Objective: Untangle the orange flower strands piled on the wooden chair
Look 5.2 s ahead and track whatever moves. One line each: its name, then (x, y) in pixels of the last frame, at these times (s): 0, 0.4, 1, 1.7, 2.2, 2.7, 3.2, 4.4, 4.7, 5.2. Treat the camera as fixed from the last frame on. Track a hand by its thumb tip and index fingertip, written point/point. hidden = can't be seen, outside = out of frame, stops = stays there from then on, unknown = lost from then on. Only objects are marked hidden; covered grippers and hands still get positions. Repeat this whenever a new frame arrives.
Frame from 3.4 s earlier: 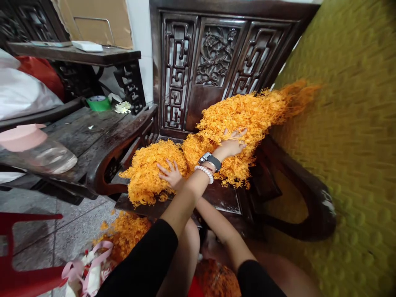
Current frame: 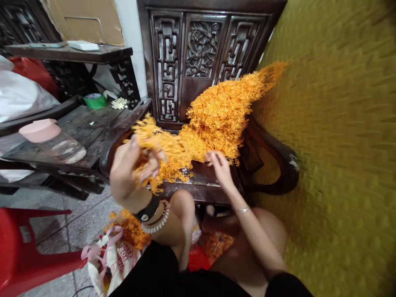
branching orange flower sprig: (158, 147) (209, 166) (216, 153) (208, 154) (219, 158) (212, 155) (203, 163) (208, 172) (217, 185) (210, 157)
left hand: (138, 138)/(160, 153) (210, 135)/(205, 155) (203, 138)/(200, 133) (214, 129)/(207, 139) (218, 120)/(209, 139) (204, 121)/(210, 120) (223, 134)/(209, 143) (210, 121)/(205, 136) (184, 116)/(190, 130) (191, 121)/(196, 130)
right hand: (213, 154)/(207, 154) (201, 147)/(196, 138) (221, 138)/(218, 141) (209, 136)/(210, 138) (225, 131)/(224, 145) (217, 135)/(214, 127) (208, 136)/(204, 136) (220, 132)/(223, 147) (232, 131)/(230, 146) (223, 128)/(214, 124)

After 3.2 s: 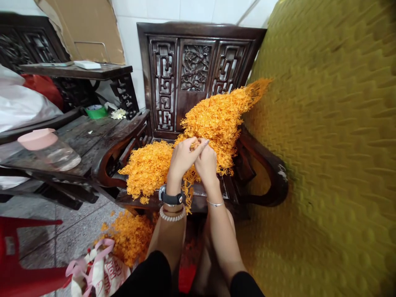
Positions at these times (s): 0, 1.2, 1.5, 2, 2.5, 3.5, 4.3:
branching orange flower sprig: (191, 171) (192, 180) (200, 193) (196, 165) (203, 156) (204, 172) (209, 178)
left hand: (208, 144)/(196, 152) (195, 131)/(192, 145) (171, 127)/(177, 139) (178, 131)/(183, 139) (202, 134)/(198, 148) (212, 139)/(205, 150) (175, 130)/(175, 144)
right hand: (196, 145)/(193, 145) (203, 141)/(207, 156) (214, 141)/(213, 155) (207, 138)/(200, 134) (224, 140)/(216, 126) (206, 141)/(206, 152) (236, 134)/(230, 145)

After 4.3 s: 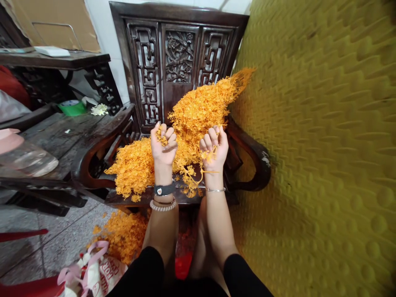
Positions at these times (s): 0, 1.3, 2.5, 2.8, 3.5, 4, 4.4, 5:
branching orange flower sprig: (198, 169) (203, 162) (202, 169) (210, 157) (223, 173) (245, 181) (235, 178) (235, 182)
left hand: (161, 122)/(162, 137) (207, 134)/(204, 142) (144, 121)/(162, 136) (179, 140)/(180, 148) (186, 129)/(184, 147) (150, 132)/(153, 135) (143, 157)/(143, 152) (227, 153)/(216, 156)
right hand: (222, 123)/(217, 134) (206, 133)/(205, 142) (221, 127)/(223, 150) (215, 128)/(219, 151) (256, 128)/(247, 155) (273, 131)/(263, 154) (255, 126)/(246, 149) (255, 123)/(234, 139)

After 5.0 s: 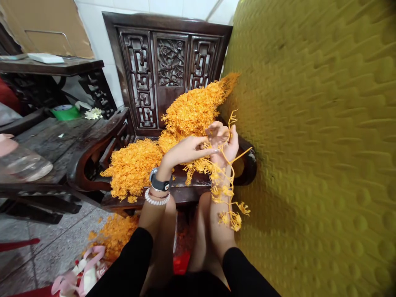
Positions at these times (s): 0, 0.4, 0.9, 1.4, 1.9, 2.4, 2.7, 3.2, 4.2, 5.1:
branching orange flower sprig: (223, 175) (196, 155) (185, 152) (213, 139) (200, 145) (198, 152) (199, 158) (200, 162) (210, 167) (196, 162)
left hand: (214, 149)/(206, 153) (204, 120)/(207, 124) (187, 119)/(202, 121) (172, 123)/(175, 113) (185, 127)/(195, 129) (196, 132)/(199, 136) (198, 136)/(197, 137) (199, 133)/(199, 140) (176, 126)/(178, 142) (205, 140)/(203, 150)
right hand: (237, 122)/(220, 136) (200, 136)/(198, 128) (185, 132)/(185, 141) (221, 130)/(210, 132) (204, 137)/(197, 133) (229, 129)/(218, 130) (204, 134)/(201, 136) (201, 134)/(206, 146) (243, 126)/(234, 140) (210, 125)/(208, 138)

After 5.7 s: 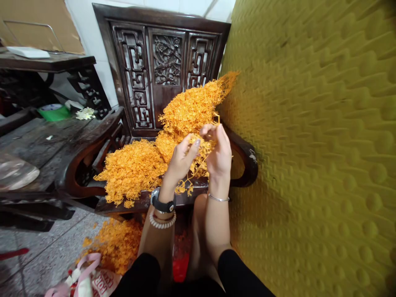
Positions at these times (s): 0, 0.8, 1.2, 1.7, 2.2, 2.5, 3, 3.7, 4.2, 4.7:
branching orange flower sprig: (198, 158) (195, 166) (191, 171) (197, 171) (191, 165) (203, 177) (198, 175) (200, 186) (197, 178) (201, 185)
left hand: (198, 141)/(200, 143) (193, 143)/(192, 151) (198, 145)/(189, 154) (197, 140)/(199, 153) (178, 132)/(179, 148) (173, 132)/(181, 140) (208, 148)/(201, 157) (178, 131)/(185, 143) (191, 136)/(194, 154) (213, 152)/(207, 159)
right hand: (220, 125)/(208, 132) (196, 133)/(195, 140) (194, 137)/(198, 140) (201, 135)/(203, 139) (206, 129)/(207, 138) (221, 125)/(219, 134) (210, 128)/(212, 133) (230, 128)/(229, 132) (224, 129)/(222, 138) (218, 131)/(215, 139)

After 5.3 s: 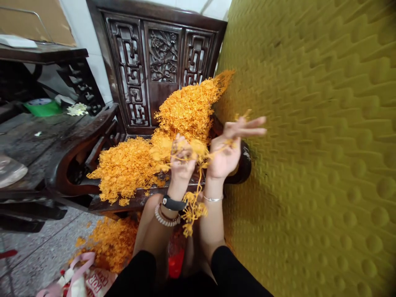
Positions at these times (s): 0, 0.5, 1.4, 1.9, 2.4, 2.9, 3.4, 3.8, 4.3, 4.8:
branching orange flower sprig: (201, 169) (197, 160) (193, 162) (208, 134) (186, 143) (188, 149) (189, 146) (188, 145) (191, 150) (191, 158)
right hand: (232, 135)/(227, 136) (230, 136)/(231, 143) (230, 126)/(238, 126) (239, 127)/(244, 126) (195, 133)/(195, 150) (190, 132)/(190, 142) (194, 131)/(193, 140) (195, 129)/(193, 138) (189, 137)/(191, 145) (188, 141)/(194, 152)

